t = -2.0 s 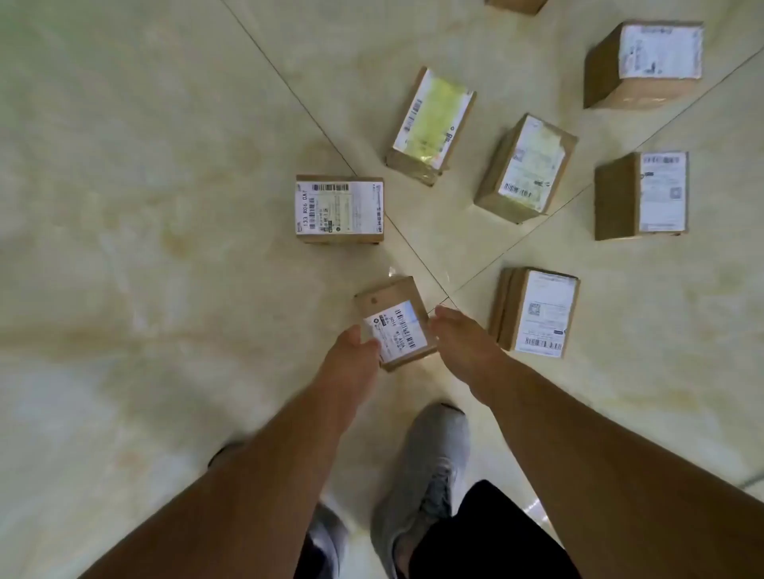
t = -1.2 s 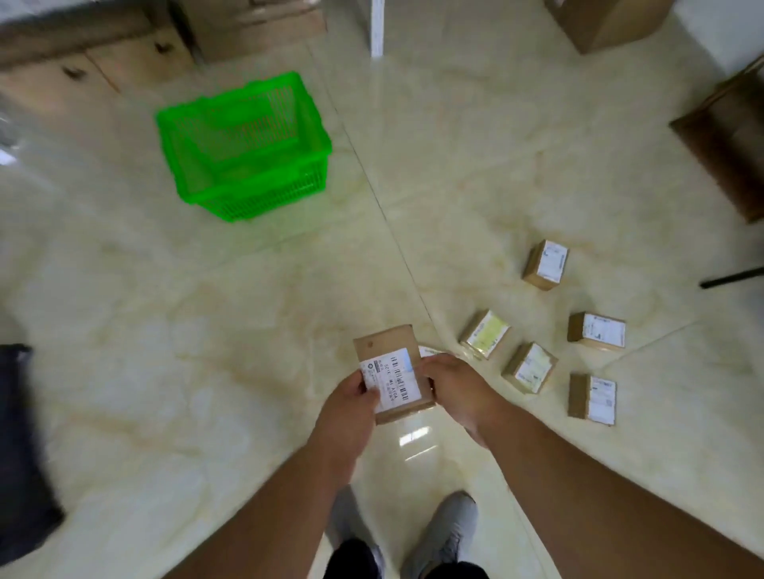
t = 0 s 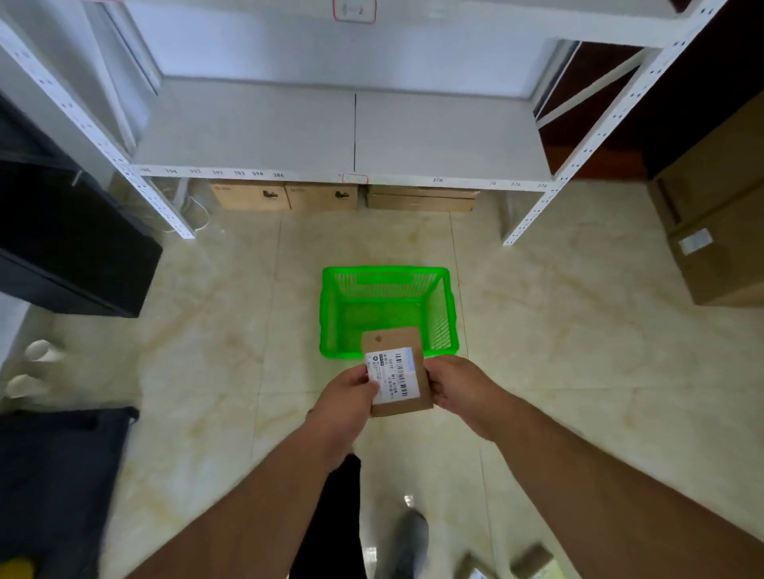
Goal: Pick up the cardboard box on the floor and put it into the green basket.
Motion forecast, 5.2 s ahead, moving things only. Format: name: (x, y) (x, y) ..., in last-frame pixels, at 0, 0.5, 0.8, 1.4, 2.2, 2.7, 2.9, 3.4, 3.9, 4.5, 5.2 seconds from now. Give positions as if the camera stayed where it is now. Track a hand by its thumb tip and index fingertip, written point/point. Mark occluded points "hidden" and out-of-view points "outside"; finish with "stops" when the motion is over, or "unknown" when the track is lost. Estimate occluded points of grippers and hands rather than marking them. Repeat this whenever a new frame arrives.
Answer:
cardboard box with small white and blue label: (396, 371) (364, 297) (364, 301) (352, 310) stops
left hand: (372, 388)/(396, 375) (349, 305)/(361, 295) (358, 303)/(363, 297) (359, 316)/(358, 311) (379, 298)/(370, 301) (474, 341)/(458, 333) (515, 423)/(499, 402) outside outside outside outside
right hand: (422, 368)/(409, 379) (374, 279)/(374, 286) (373, 284)/(374, 288) (355, 299)/(358, 301) (402, 285)/(400, 294) (533, 368)/(526, 387) (602, 486)/(578, 509) outside outside outside (512, 572)/(495, 564)

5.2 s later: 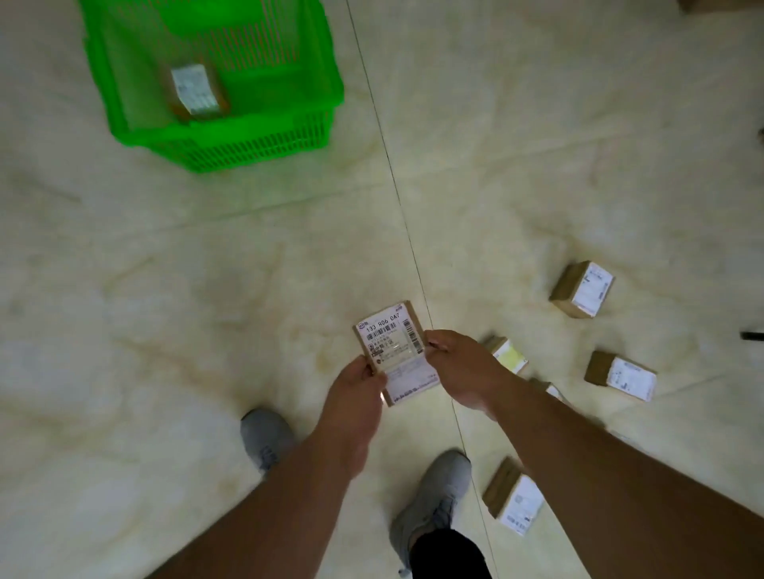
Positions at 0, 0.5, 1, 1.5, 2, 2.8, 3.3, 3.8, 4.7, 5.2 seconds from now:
cardboard box with large white barcode label: (396, 352) (215, 164) outside outside (213, 7) (237, 75) stops
left hand: (385, 379)/(404, 358) (105, 197)/(171, 137) outside outside outside (244, 69)/(239, 58) (228, 35)/(226, 55) outside (625, 186)/(557, 171) (554, 361)/(521, 331)
right hand: (430, 346)/(410, 346) (274, 145)/(220, 163) outside outside outside (239, 55)/(238, 63) (262, 40)/(269, 39) outside outside (680, 491)/(659, 473)

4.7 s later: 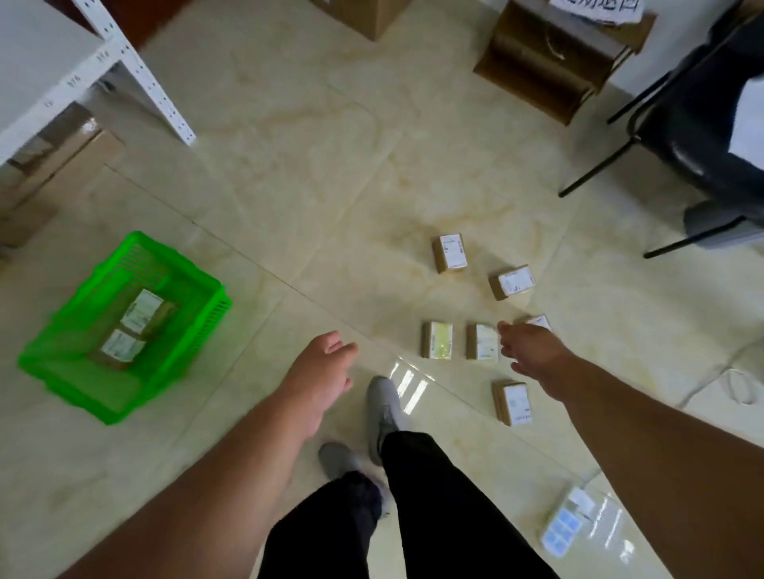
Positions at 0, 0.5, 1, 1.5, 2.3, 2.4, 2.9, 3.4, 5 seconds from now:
cardboard box with yellow label: (438, 340) (438, 340) (438, 340) (439, 348) (372, 356) (351, 362) (214, 389) (137, 361) (158, 372)
left hand: (353, 344)/(338, 331) (412, 371)/(397, 361) (468, 369)/(463, 368) (466, 352)/(461, 348) (381, 377)/(375, 360) (360, 386)/(347, 367) (199, 432)/(199, 401) (115, 390)/(117, 365) unknown
right hand: (498, 325)/(497, 337) (505, 373)/(503, 367) (472, 337)/(457, 326) (443, 331)/(424, 329) (386, 345)/(384, 344) (362, 352)/(357, 352) (221, 383)/(206, 392) (116, 340)/(117, 351) (138, 362)/(141, 360)

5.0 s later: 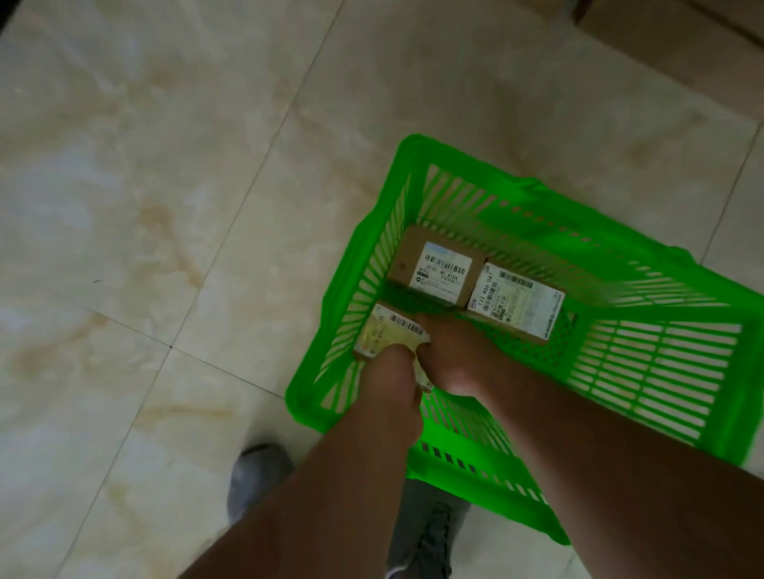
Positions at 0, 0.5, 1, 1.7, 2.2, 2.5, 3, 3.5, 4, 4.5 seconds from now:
right hand: (424, 343)/(421, 328) (457, 365)/(444, 327) outside outside outside outside outside outside outside unknown

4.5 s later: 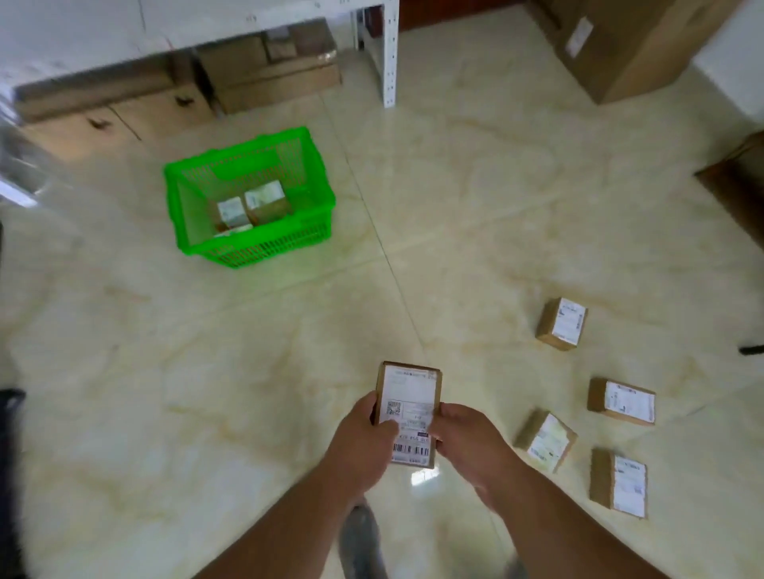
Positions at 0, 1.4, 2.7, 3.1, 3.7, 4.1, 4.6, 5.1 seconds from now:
cardboard box with white QR code label: (407, 414) (213, 169) (278, 221) stops
left hand: (393, 428)/(406, 401) (185, 162)/(205, 157) (276, 217)/(274, 214) (274, 230)/(272, 215) (270, 157)/(274, 160) (335, 202)/(346, 197) (441, 338)/(448, 325) (493, 379)/(494, 370)
right hand: (428, 430)/(407, 421) (215, 167)/(215, 177) (281, 212)/(276, 220) (280, 212)/(273, 217) (284, 141)/(279, 142) (367, 223)/(361, 224) (500, 393)/(487, 396) (562, 440)/(567, 443)

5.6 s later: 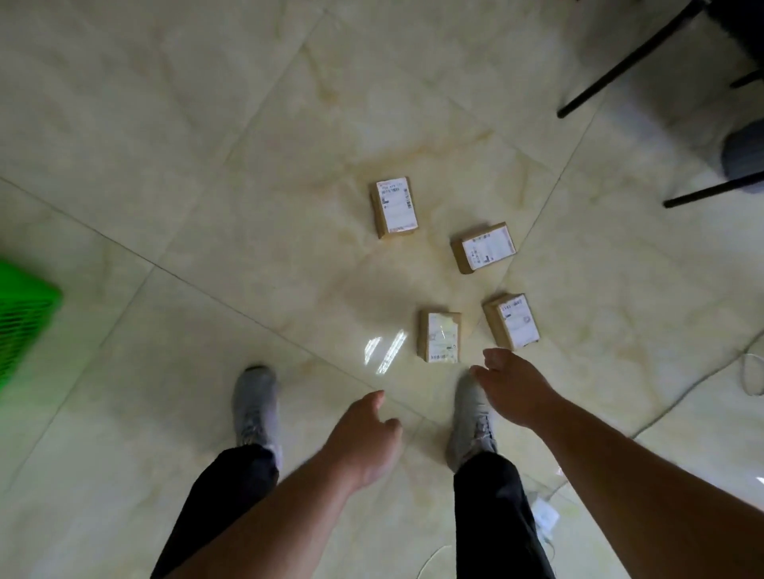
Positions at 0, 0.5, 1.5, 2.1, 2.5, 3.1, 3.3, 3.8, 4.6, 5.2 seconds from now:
cardboard box with yellow-stained taped label: (441, 337) (441, 337) (426, 341) (273, 351) outside outside outside outside outside outside
left hand: (393, 415)/(380, 383) (442, 365)/(431, 349) (418, 340)/(425, 333) (250, 397)/(259, 363) outside outside outside outside outside outside
right hand: (471, 370)/(480, 362) (476, 361)/(473, 367) (443, 366)/(437, 343) (303, 374)/(257, 358) outside outside outside outside outside outside

